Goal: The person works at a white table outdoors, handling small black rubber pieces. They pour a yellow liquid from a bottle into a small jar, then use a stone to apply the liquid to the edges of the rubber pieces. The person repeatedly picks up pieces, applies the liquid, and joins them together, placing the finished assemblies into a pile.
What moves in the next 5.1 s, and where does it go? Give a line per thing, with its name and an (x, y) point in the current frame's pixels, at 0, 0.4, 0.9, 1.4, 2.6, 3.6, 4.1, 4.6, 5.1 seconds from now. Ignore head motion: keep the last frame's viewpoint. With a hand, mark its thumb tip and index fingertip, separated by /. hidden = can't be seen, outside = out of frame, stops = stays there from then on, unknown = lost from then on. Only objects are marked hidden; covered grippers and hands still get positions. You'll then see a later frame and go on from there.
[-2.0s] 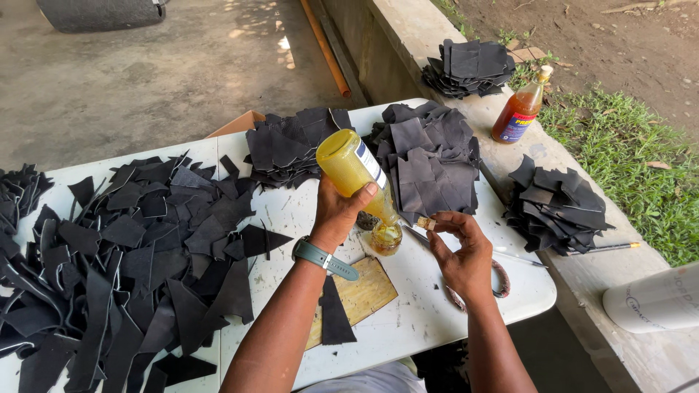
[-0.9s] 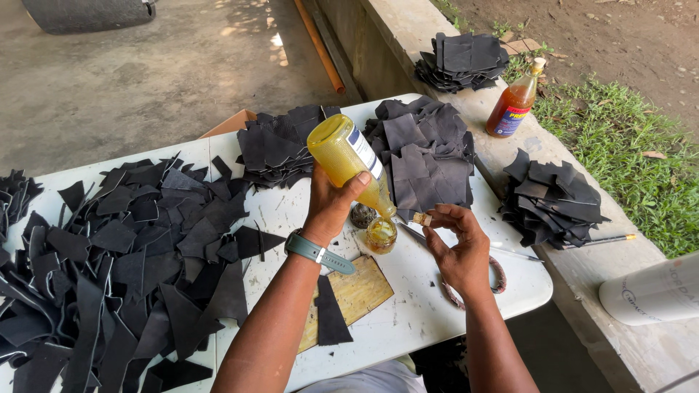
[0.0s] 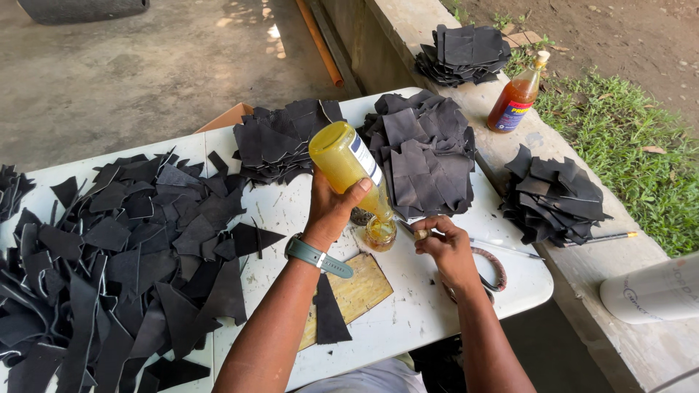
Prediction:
yellow glue bottle: (348, 166) (347, 178) (351, 187) (352, 186) (351, 180) (390, 197) stops
left hand: (367, 184)/(344, 147) (366, 193)/(343, 159) (373, 215)/(352, 171) (373, 209)/(350, 169) (375, 202)/(345, 162) (406, 229)/(372, 186) (402, 227)/(362, 182) (408, 226)/(371, 177) (410, 223)/(375, 174)
right hand: (421, 237)/(413, 226) (373, 251)/(391, 215) (380, 260)/(396, 222) (382, 262)/(400, 212) (425, 233)/(425, 220) (426, 232)/(439, 201) (426, 220)/(436, 201) (425, 225)/(439, 205) (425, 228)/(442, 206)

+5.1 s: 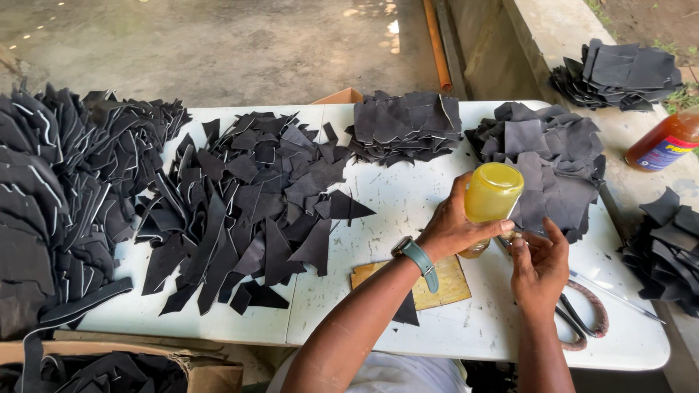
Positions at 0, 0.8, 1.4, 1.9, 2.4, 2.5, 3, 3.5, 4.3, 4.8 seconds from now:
yellow glue bottle: (491, 196) (494, 196) (494, 195) (495, 196) (488, 193) (487, 194) (480, 166) (467, 158) (431, 156) (434, 150)
small bottle cork: (511, 235) (514, 234) hidden hidden hidden hidden hidden (528, 226) (497, 205) (504, 200)
small glass jar: (473, 249) (473, 249) (473, 249) (491, 240) (489, 238) (488, 237) (484, 238) (465, 236) stops
left hand: (510, 228)/(479, 172) (512, 231)/(484, 177) (515, 230)/(491, 190) (521, 224)/(499, 190) (516, 214)/(489, 186) (516, 216)/(489, 187) (510, 193)/(489, 168) (492, 177)/(471, 151) (427, 149)/(429, 142) (444, 153)/(433, 140)
right hand: (519, 241)/(546, 223) (519, 241)/(547, 223) (494, 259)/(505, 237) (477, 253)/(503, 228) (479, 254)/(504, 229) (480, 253)/(505, 228) (479, 259)/(507, 226) (530, 238)/(542, 217) (497, 215)/(504, 207) (497, 209)/(504, 201)

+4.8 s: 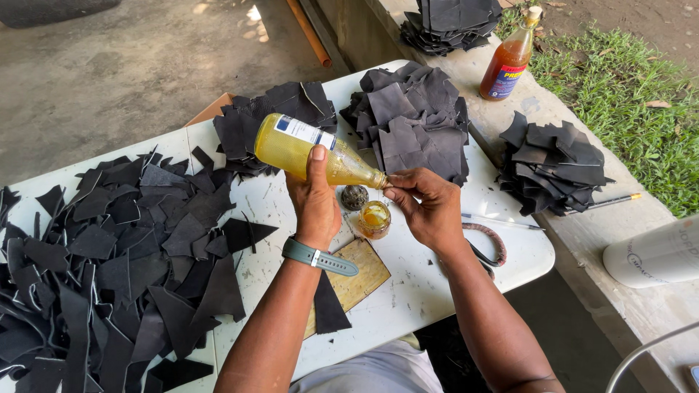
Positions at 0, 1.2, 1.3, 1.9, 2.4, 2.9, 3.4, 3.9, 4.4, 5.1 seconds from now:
yellow glue bottle: (311, 152) (294, 139) (271, 92) (298, 197) (295, 194) (299, 157) (339, 149) (441, 139) (477, 122) (427, 172)
small bottle cork: (389, 181) (384, 172) (388, 140) (371, 215) (358, 225) (395, 186) (408, 200) (447, 185) (474, 175) (448, 206)
left hand: (318, 154)/(310, 141) (316, 141)/(315, 130) (302, 101)/(305, 90) (311, 193)/(311, 180) (313, 201)/(302, 183) (291, 161)/(304, 143) (351, 171)/(338, 148) (419, 170)/(395, 126) (294, 251)/(311, 233) (297, 349)/(264, 302)
right hand: (386, 192)/(390, 182) (387, 180)/(400, 163) (392, 150)/(411, 129) (374, 221)/(381, 202) (366, 238)/(374, 190) (384, 195)/(396, 189) (399, 205)/(408, 216) (421, 185)/(438, 118) (466, 116)/(511, 76) (469, 127)/(477, 127)

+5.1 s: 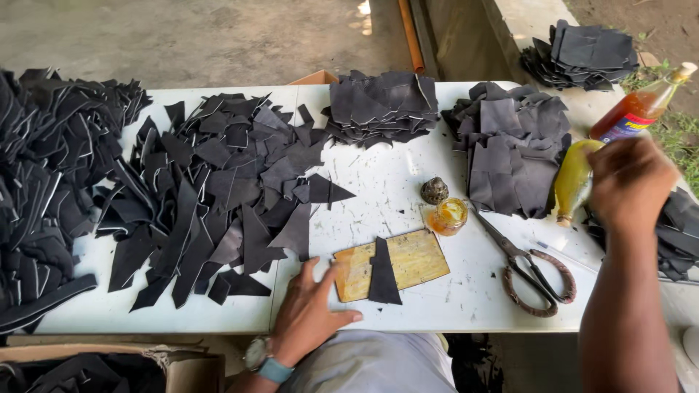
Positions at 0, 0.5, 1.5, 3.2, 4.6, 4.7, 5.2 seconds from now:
small glass jar: (448, 216) (448, 216) (448, 216) (448, 216) (448, 216) (477, 230) (488, 235)
dark round stone: (434, 191) (434, 191) (434, 191) (436, 161) (494, 256) (503, 250) (516, 250)
small wooden board: (391, 264) (400, 268) (416, 282) stops
tapered black rubber piece: (382, 274) (384, 264) (386, 266) (386, 266) (427, 229) (443, 232) (419, 236)
left hand: (355, 312)/(336, 260) (362, 298)/(359, 262) (348, 230)/(333, 202) unknown
right hand: (590, 160)/(599, 163) (396, 297)/(395, 269) (478, 265)/(489, 280) (438, 163)/(437, 150) (500, 257)/(505, 243) (507, 254)/(514, 243) (493, 261)/(501, 224)

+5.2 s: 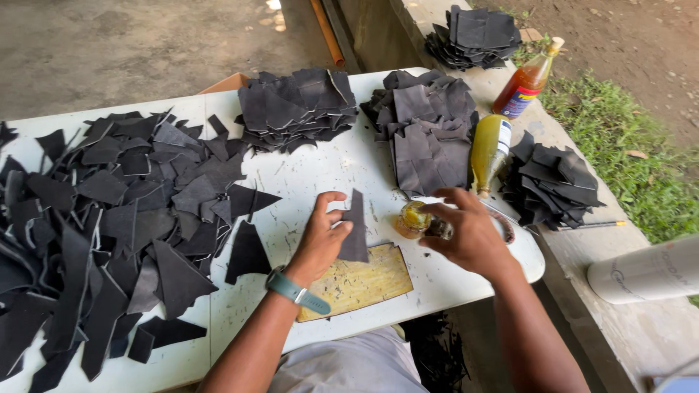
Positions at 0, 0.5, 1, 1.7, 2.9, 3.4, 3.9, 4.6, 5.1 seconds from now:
tapered black rubber piece: (354, 229) (336, 253) (339, 258) (354, 275) (335, 258) (339, 246) (374, 236) (372, 229) (367, 227)
left hand: (348, 226)/(345, 203) (336, 256)/(337, 230) (339, 254)/(343, 229) (353, 267)/(365, 234) (332, 266)/(336, 233) (334, 265)/(335, 235) (366, 266)/(371, 224) (364, 259)/(369, 216) (358, 257)/(362, 216)
right hand: (421, 243)/(423, 206) (404, 248)/(411, 220) (429, 251)/(423, 223) (406, 293)/(390, 235) (425, 251)/(421, 218) (421, 244)/(415, 217) (431, 301)/(413, 246) (407, 306)/(388, 264) (399, 310)/(381, 279)

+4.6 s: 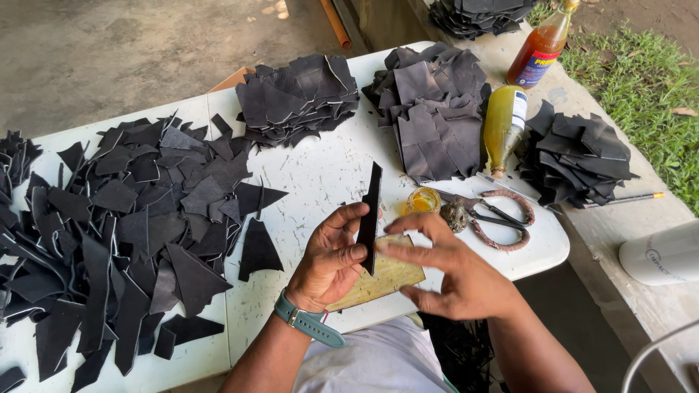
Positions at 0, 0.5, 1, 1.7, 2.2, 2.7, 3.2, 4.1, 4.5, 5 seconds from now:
small wooden board: (371, 272) (371, 272) (371, 272) (371, 272) (371, 272) (354, 275) (344, 275) stops
tapered black rubber piece: (369, 221) (364, 219) (340, 180) (369, 154) stops
kite-shaped black rubber piece: (258, 198) (258, 198) (258, 198) (258, 198) (261, 188) (264, 178) (327, 239) (326, 264) stops
left hand: (363, 252)/(367, 208) (357, 250)/(360, 208) (336, 189)/(333, 176) (335, 197)/(346, 185) (276, 200)/(281, 185) (250, 171)/(243, 171) (314, 259)/(308, 243) (328, 278)/(328, 246) (324, 278)/(300, 246) (319, 272)/(299, 247)
right hand: (409, 297)/(385, 255) (400, 301)/(377, 271) (461, 264)/(459, 231) (408, 293)/(401, 242) (387, 300)/(375, 235) (377, 298)/(365, 236) (346, 233)/(362, 177) (381, 250)/(378, 209) (378, 253)/(374, 207) (351, 270)/(357, 202)

